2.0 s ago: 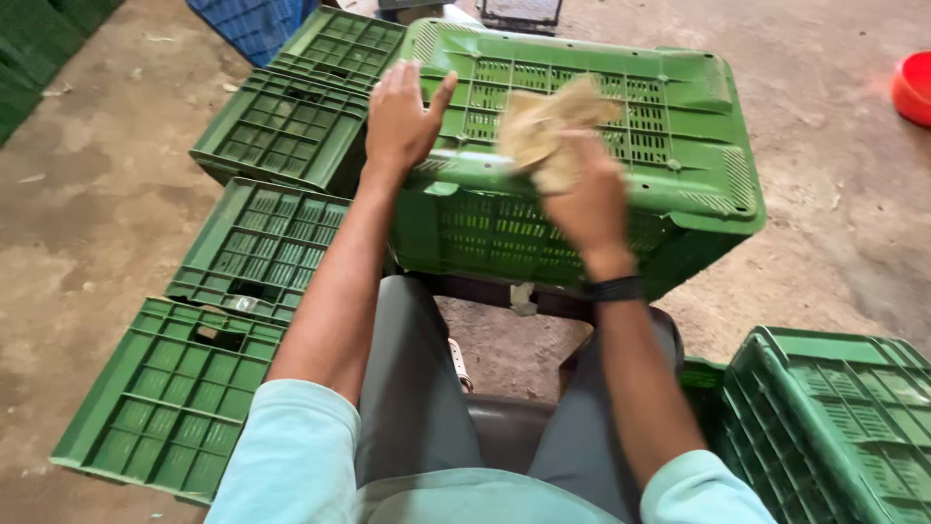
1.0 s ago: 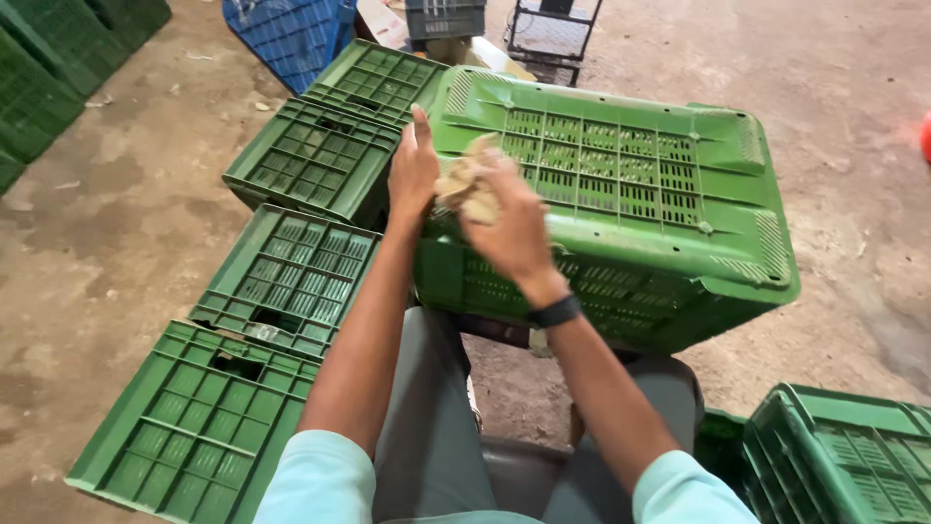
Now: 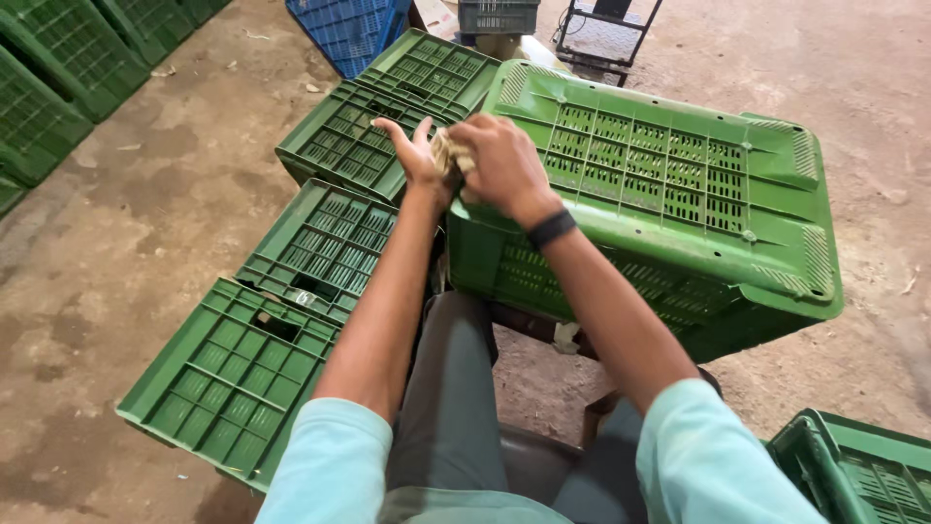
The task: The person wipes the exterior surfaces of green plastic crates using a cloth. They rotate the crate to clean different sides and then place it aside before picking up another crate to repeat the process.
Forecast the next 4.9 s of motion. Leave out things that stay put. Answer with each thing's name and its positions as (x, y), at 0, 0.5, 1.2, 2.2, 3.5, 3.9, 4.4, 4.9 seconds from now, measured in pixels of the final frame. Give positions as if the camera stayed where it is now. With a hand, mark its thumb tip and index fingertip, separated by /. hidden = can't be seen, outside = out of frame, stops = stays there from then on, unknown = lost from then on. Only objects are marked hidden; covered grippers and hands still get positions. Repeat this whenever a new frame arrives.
beige cleaning cloth: (452, 154) (483, 154) (499, 115) (523, 73) (523, 100) (521, 97) (548, 66) (625, 84)
left hand: (366, 105)/(439, 97) (404, 92)/(435, 87) (447, 104)/(461, 93) (471, 112)/(481, 116) (501, 113)/(483, 115) (537, 133)/(505, 109) (522, 123)/(513, 123) (546, 130)/(520, 125)
right hand: (472, 165)/(449, 137) (493, 173)/(473, 150) (474, 109)/(467, 95) (516, 73)/(504, 50) (497, 98)/(491, 93) (496, 83)/(485, 77) (548, 75)/(544, 46) (612, 91)/(622, 79)

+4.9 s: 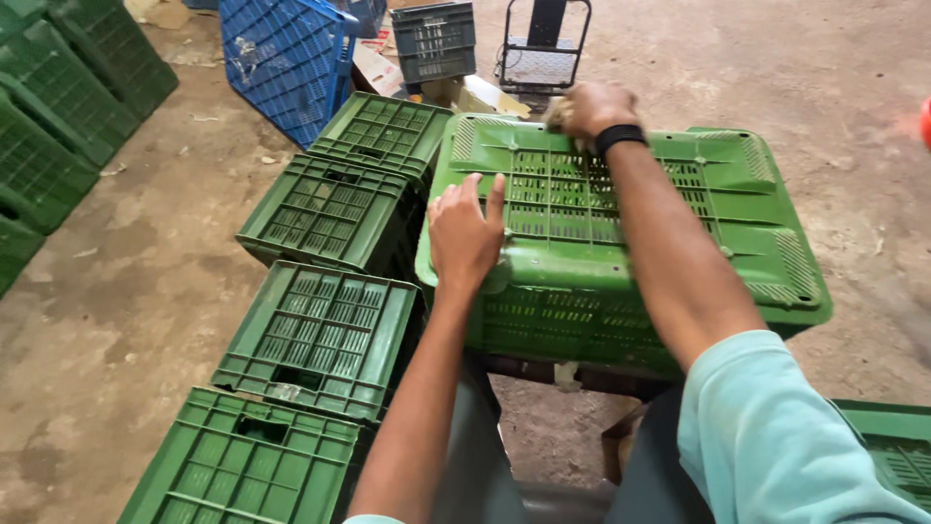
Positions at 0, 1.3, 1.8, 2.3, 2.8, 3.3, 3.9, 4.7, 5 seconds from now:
light green plastic crate: (618, 233) (608, 237) (591, 241) (602, 242) stops
beige cleaning cloth: (570, 116) (581, 147) (688, 137) (640, 138) (697, 148) (763, 219) (758, 156) (825, 266) (726, 249)
left hand: (502, 181)/(476, 177) (543, 187)/(525, 169) (536, 201)/(535, 182) (574, 213)/(543, 184) (581, 202)/(541, 185) (558, 206)/(539, 187) (579, 225)/(543, 196) (555, 214)/(542, 191) (550, 210)/(542, 192)
right hand: (560, 125)/(567, 112) (517, 148)/(529, 134) (660, 145)/(657, 131) (622, 137)/(616, 128) (675, 115)/(664, 113) (766, 209)/(755, 196) (752, 126)/(757, 108) (815, 281)/(837, 244) (722, 255)/(726, 230)

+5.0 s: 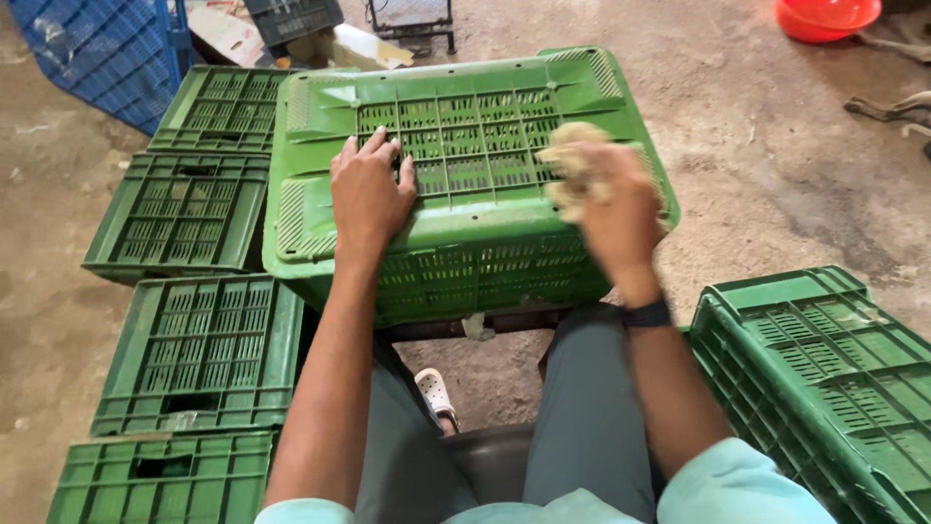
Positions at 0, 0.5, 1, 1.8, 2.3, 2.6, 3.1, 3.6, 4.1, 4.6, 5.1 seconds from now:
beige cleaning cloth: (579, 169) (516, 179) (507, 194) (521, 187) (325, 175) (459, 143) (470, 126) (404, 147) (603, 122) (581, 126) (423, 149)
left hand: (408, 162)/(397, 144) (391, 145)/(386, 142) (279, 135)/(275, 113) (212, 159)/(258, 127) (235, 155)/(272, 138) (240, 154)/(268, 139) (265, 151)/(286, 142) (230, 155)/(248, 136) (233, 155)/(257, 142) (250, 152)/(273, 159) (272, 153)/(275, 164)
right hand: (577, 175)/(575, 150) (533, 193)/(518, 172) (505, 191)/(502, 159) (508, 186)/(513, 155) (308, 198)/(280, 180) (454, 142)/(444, 133) (449, 131)/(432, 111) (425, 190)/(400, 168) (649, 104)/(677, 57) (567, 133)/(594, 110) (451, 166)/(437, 147)

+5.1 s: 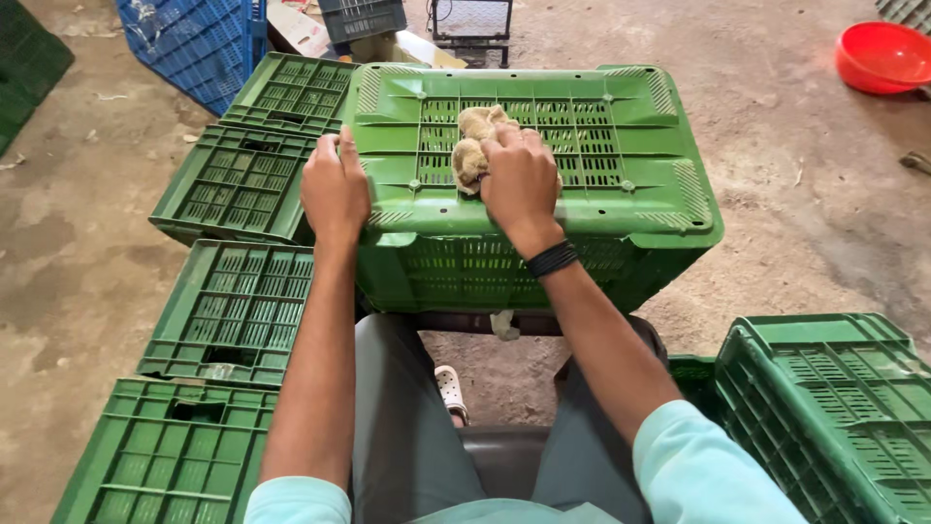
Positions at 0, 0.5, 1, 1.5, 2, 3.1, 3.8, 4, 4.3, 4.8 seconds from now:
beige cleaning cloth: (480, 146) (661, 132) (495, 117) (612, 108) (465, 112) (406, 163) (414, 137) (396, 125) (484, 87) (407, 70)
left hand: (345, 132)/(343, 144) (428, 138)/(400, 111) (412, 122)/(385, 100) (411, 124)/(386, 107) (412, 123)/(381, 98) (386, 121)/(359, 121) (356, 98)/(370, 95) (342, 93)/(365, 97) (339, 93)/(350, 90) (350, 98)/(354, 93)
right hand: (504, 164)/(494, 146) (675, 130)/(682, 126) (509, 119)/(505, 114) (625, 81)/(622, 96) (469, 114)/(468, 112) (431, 176)/(432, 153) (410, 150)/(404, 137) (387, 133)/(385, 115) (496, 57)/(498, 63) (406, 52)/(409, 54)

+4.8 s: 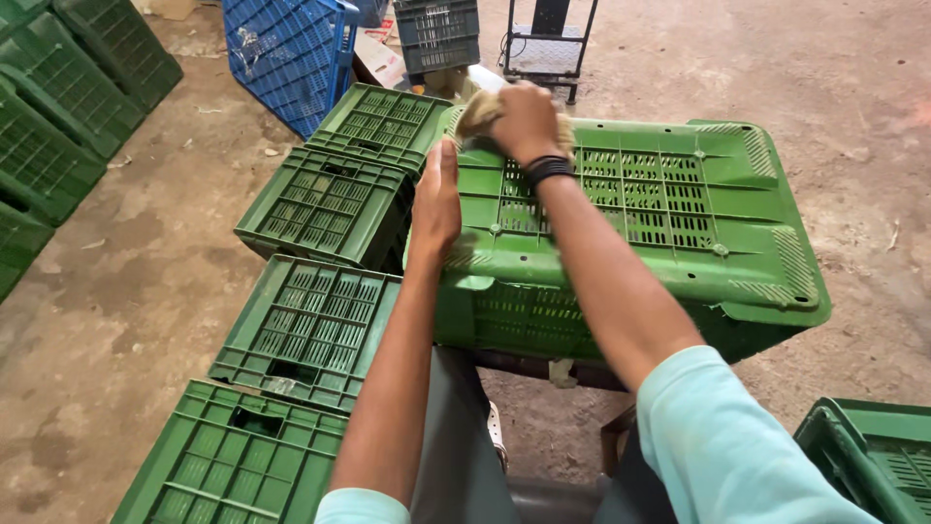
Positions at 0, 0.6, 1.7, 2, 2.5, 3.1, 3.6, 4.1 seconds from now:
beige cleaning cloth: (495, 116) (607, 118) (760, 163) (755, 171) (631, 247) (660, 244) (456, 254) (437, 175)
left hand: (444, 144)/(443, 136) (465, 151)/(453, 145) (503, 178)/(488, 163) (505, 184)/(484, 171) (496, 179)/(468, 166) (427, 157)/(443, 144) (371, 223)/(377, 175) (392, 224)/(387, 175)
right hand: (496, 100)/(498, 101) (615, 95)/(618, 94) (777, 143)/(778, 117) (771, 155)/(768, 139) (659, 253)/(659, 224) (686, 247)/(680, 206) (472, 258)/(457, 229) (427, 155)/(415, 145)

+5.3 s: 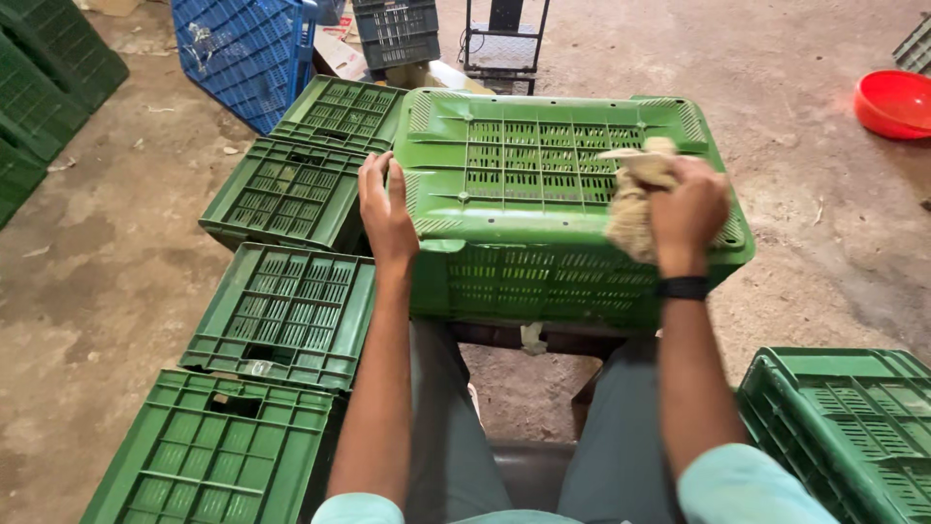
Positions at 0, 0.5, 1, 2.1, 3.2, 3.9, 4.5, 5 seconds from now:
beige cleaning cloth: (640, 196) (478, 212) (626, 181) (559, 136) (484, 135) (777, 290) (806, 258) (851, 189)
left hand: (397, 164)/(394, 153) (429, 169)/(405, 160) (498, 176)/(479, 152) (442, 137)/(421, 119) (436, 137)/(416, 121) (339, 233)/(370, 213) (350, 138)/(389, 137) (392, 104)/(387, 138)
right hand: (659, 180)/(665, 162) (504, 196)/(477, 176) (646, 163)/(641, 144) (566, 114)/(564, 93) (490, 146)/(471, 135) (783, 263)/(790, 255) (794, 205)/(785, 206) (884, 155)/(893, 139)

